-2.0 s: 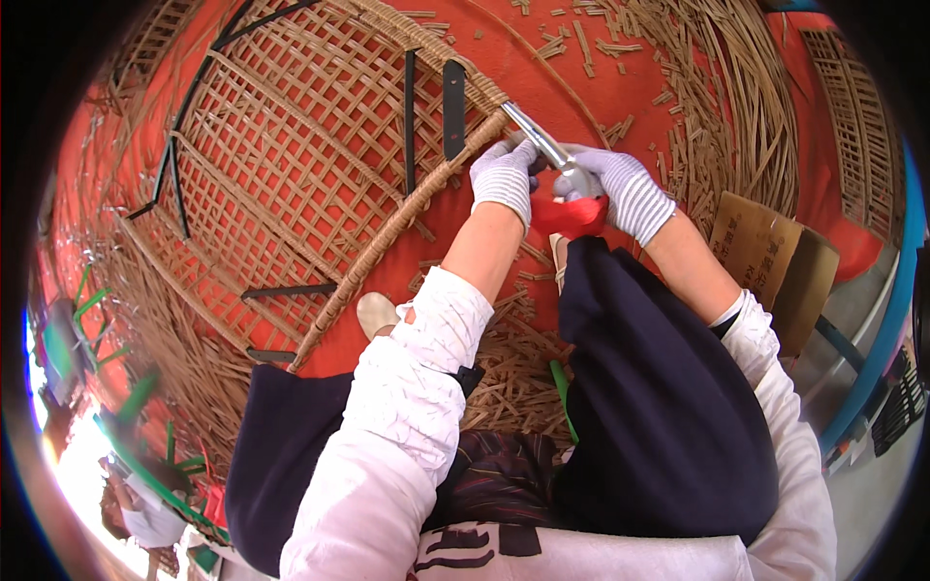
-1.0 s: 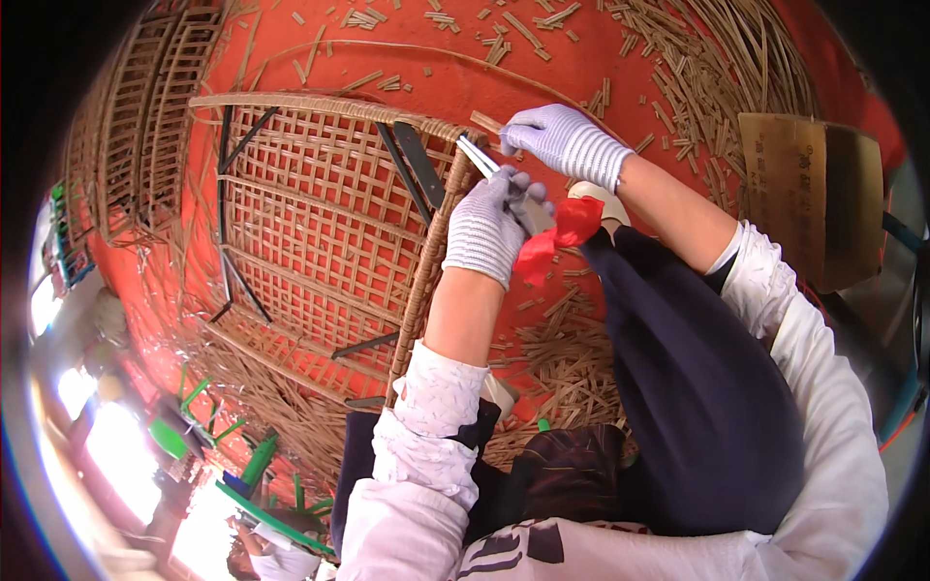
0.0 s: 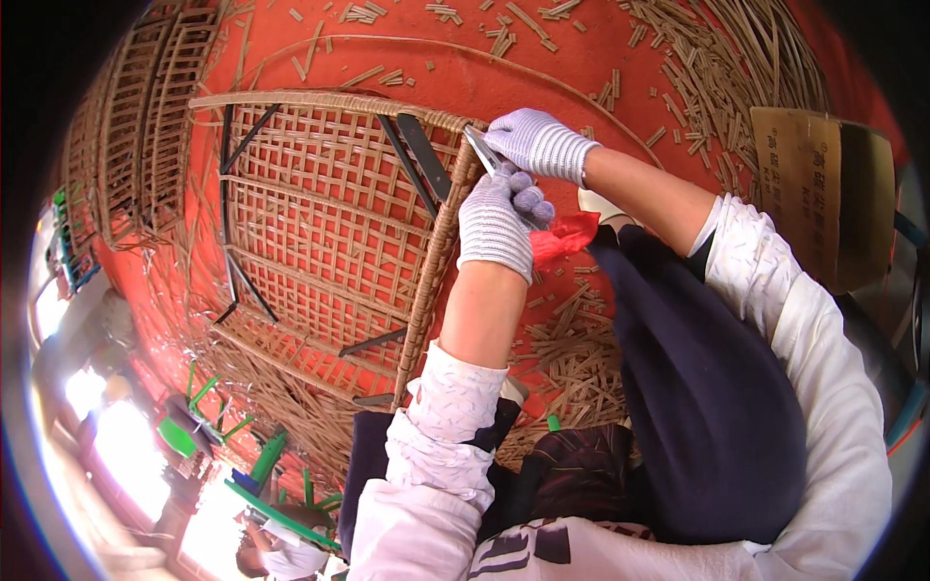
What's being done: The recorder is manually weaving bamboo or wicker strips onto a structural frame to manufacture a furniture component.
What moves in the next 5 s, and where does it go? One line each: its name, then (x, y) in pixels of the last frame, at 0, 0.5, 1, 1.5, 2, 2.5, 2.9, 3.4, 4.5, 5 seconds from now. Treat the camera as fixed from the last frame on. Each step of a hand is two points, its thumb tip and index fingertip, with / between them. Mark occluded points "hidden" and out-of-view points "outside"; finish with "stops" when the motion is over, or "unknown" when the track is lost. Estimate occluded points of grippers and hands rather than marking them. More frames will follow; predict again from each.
metal weaving tool with red ribbon: (501, 177) (482, 210) (423, 182) (432, 181) (409, 191) (510, 132) (541, 143) (547, 143) (532, 148) (549, 147)
left hand: (503, 162)/(505, 166) (486, 208)/(496, 211) (444, 185)/(426, 195) (443, 190)/(432, 191) (419, 195)/(431, 184) (476, 171)/(431, 154) (475, 197)/(449, 201) stops
right hand: (484, 139)/(494, 153) (476, 135)/(491, 145) (452, 129)/(470, 134) (471, 124)/(488, 136) (466, 165)/(491, 157) (520, 147)/(525, 139) (547, 161)/(535, 126) (556, 161)/(531, 122) (536, 160)/(518, 133) (558, 161)/(534, 129)

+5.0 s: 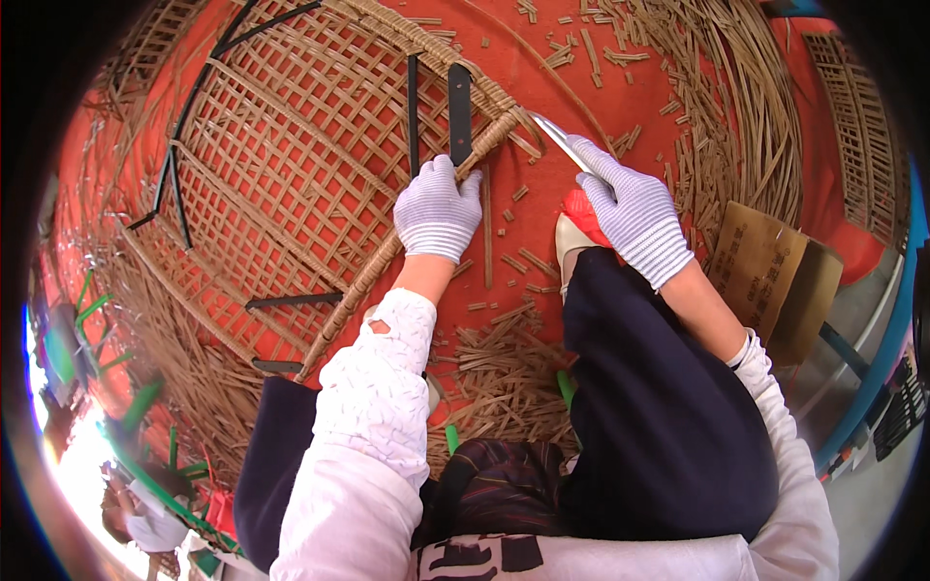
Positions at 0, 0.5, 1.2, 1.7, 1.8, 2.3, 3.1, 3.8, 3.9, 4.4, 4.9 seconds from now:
woven wicker frame panel: (294, 160) (295, 160) (294, 162) (296, 160) (296, 159) (295, 156) (297, 147) (313, 167) (315, 169) (313, 177) (312, 179)
metal weaving tool with red ribbon: (584, 164) (578, 161) (573, 161) (570, 161) (569, 161) (564, 158) (567, 142) (560, 144) (557, 147) (552, 141) (558, 149)
left hand: (475, 175)/(449, 172) (474, 175)/(449, 174) (474, 175)/(449, 172) (476, 174)/(449, 173) (475, 175)/(450, 172) (474, 174)/(450, 171) (467, 170)/(440, 171) (505, 166)/(441, 160) (508, 171)/(443, 158) (509, 177)/(443, 155) (513, 177)/(448, 154)
right hand: (587, 179)/(577, 143) (584, 178)/(571, 139) (580, 177)/(565, 143) (573, 176)/(563, 145) (573, 176)/(563, 146) (568, 172)/(555, 140) (576, 164)/(567, 129) (573, 149)/(559, 134) (570, 148)/(551, 135) (575, 147)/(543, 129) (585, 168)/(555, 138)

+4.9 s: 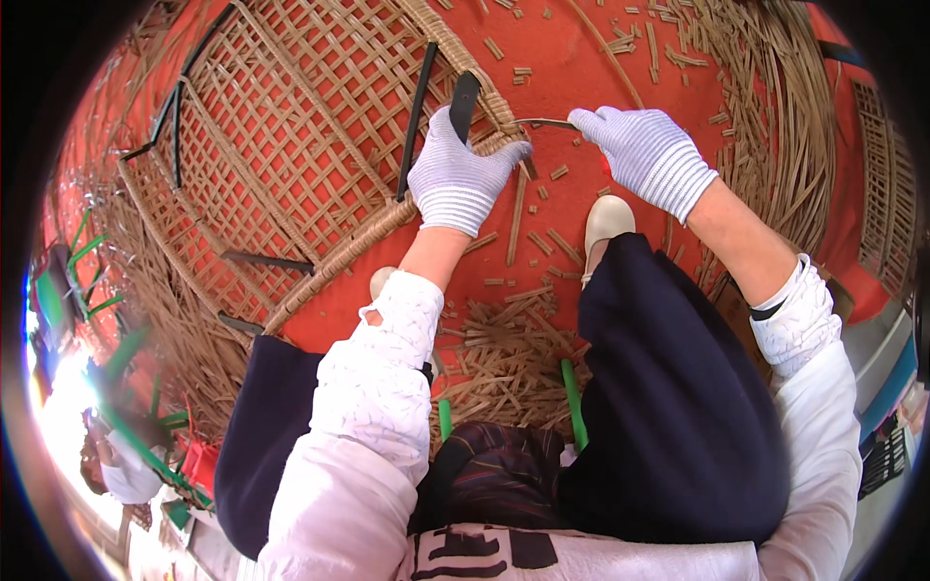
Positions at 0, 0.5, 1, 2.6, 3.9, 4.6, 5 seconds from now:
woven wicker frame panel: (294, 123) (290, 126) (288, 134) (273, 142) hidden (276, 128) (309, 127)
metal weaving tool with red ribbon: (584, 126) (582, 86) (582, 99) (584, 102) (583, 99) (622, 137) (724, 244)
right hand: (612, 153)/(582, 114) (598, 90)/(574, 80) (583, 111)/(584, 99) (551, 115)/(545, 110) (570, 108)/(556, 103) (618, 143)/(613, 144) (770, 246)/(743, 219)

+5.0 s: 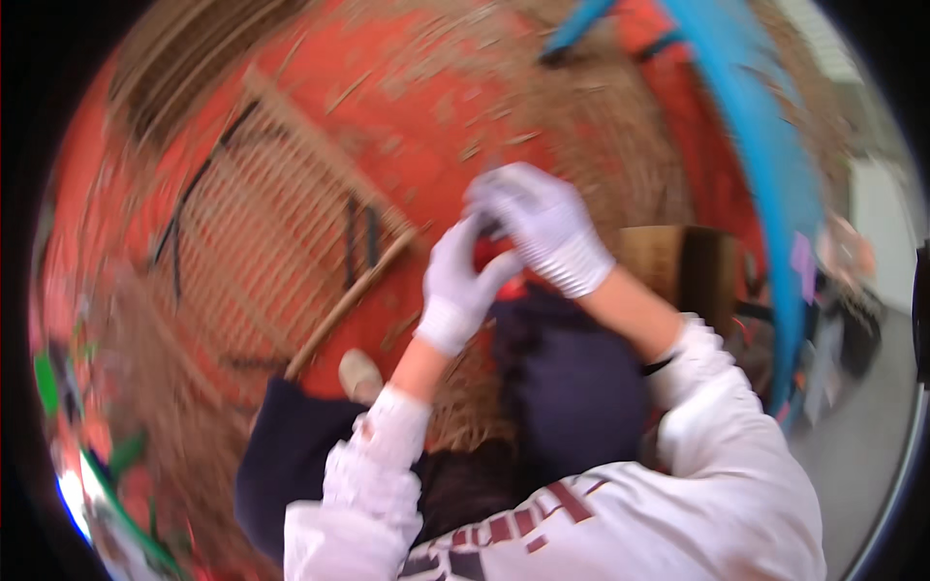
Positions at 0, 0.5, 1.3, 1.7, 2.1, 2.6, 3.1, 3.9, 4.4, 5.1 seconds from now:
woven wicker frame panel: (269, 240) (269, 240) (269, 240) (301, 253) (312, 259) (307, 268) (312, 278) (314, 288) (316, 293) (317, 295)
metal weaving tool with red ribbon: (491, 221) (402, 244) (370, 262) (392, 268) (394, 259) stops
gray pneumatic staple gun: hidden (857, 356) (851, 283) (499, 193) (469, 215) (455, 222) (428, 225) (418, 237) (399, 244) (415, 243)
left hand: (502, 254)/(480, 220) (423, 227)/(435, 236) (377, 262)/(371, 268) (398, 264)/(393, 264) (394, 267)/(387, 262) (394, 268)/(387, 262) (393, 266)/(389, 261) stops
right hand: (492, 203)/(484, 202) (821, 283)/(831, 284) (846, 255)/(842, 248) (528, 213)/(535, 207) (503, 240)/(502, 227) (493, 240)/(493, 231) (479, 221)/(485, 221) (471, 228)/(485, 226) (461, 224)/(478, 218) (473, 233)/(481, 229)

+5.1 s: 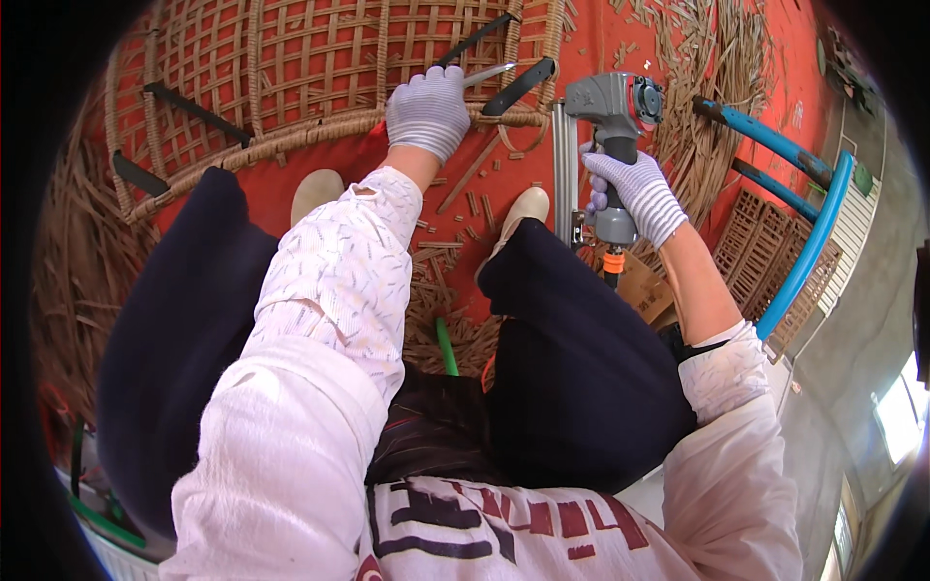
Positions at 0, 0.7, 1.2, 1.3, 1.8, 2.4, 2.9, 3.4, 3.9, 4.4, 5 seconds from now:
woven wicker frame panel: (312, 51) (310, 53) (320, 39) (324, 31) (326, 5) (336, 2) (336, 2) outside stops
metal weaving tool with red ribbon: (459, 84) (459, 86) (460, 83) (460, 83) (448, 72) (605, 168) (589, 157) (542, 148) (549, 146) (542, 149) (532, 157)
gray pneumatic staple gun: (606, 138) (608, 141) (708, 181) (756, 232) (765, 355) (746, 364) stops
left hand: (451, 86)/(451, 82) (455, 87)/(451, 83) (449, 87)/(449, 82) (450, 87)/(447, 81) (444, 78)/(433, 76) (596, 183)/(598, 197) (540, 156)/(539, 134) (509, 99)/(482, 82) stops
right hand: (586, 156)/(586, 155) (589, 158)/(590, 158) (710, 182)/(702, 181) (761, 237)/(754, 235) (748, 357)/(752, 366) (689, 249)/(684, 230) (590, 159)/(577, 172) (545, 143)/(540, 161) (548, 144)/(544, 162) (542, 145)/(540, 162) (536, 148)/(537, 157)

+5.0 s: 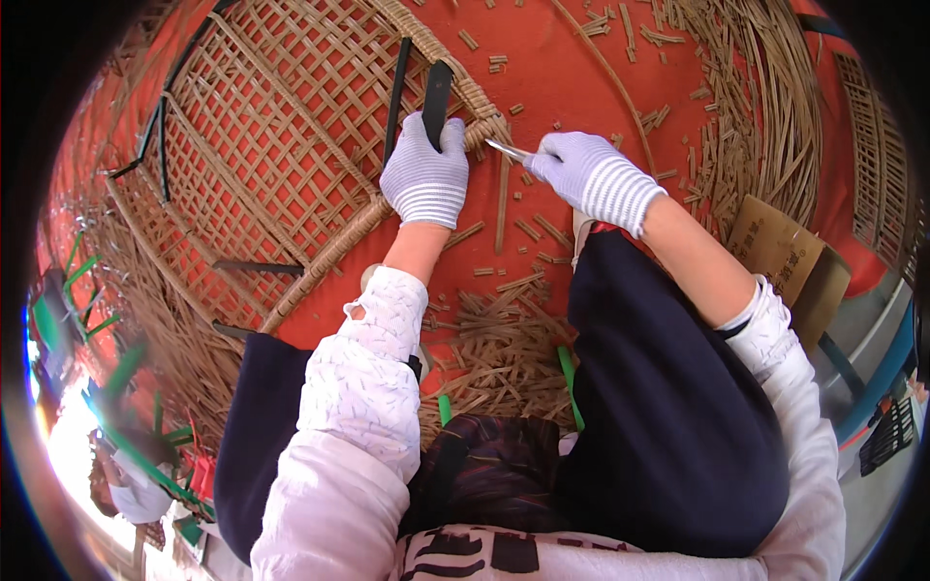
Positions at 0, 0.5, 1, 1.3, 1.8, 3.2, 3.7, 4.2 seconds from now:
woven wicker frame panel: (279, 138) (279, 139) (279, 137) (277, 131) (225, 104) (60, 330) (71, 336) (100, 224)
metal weaving tool with red ribbon: (535, 163) (543, 137) (535, 142) (587, 126) (802, 240) hidden hidden hidden
left hand: (457, 122)/(430, 125) (470, 121)/(433, 126) (479, 113)/(440, 125) (460, 147)/(422, 132) (181, 124)/(169, 129) unknown
right hand: (528, 152)/(546, 156) (537, 136)/(552, 136) (525, 134)/(543, 142) (575, 117)/(580, 143) (807, 245)/(798, 239) unknown

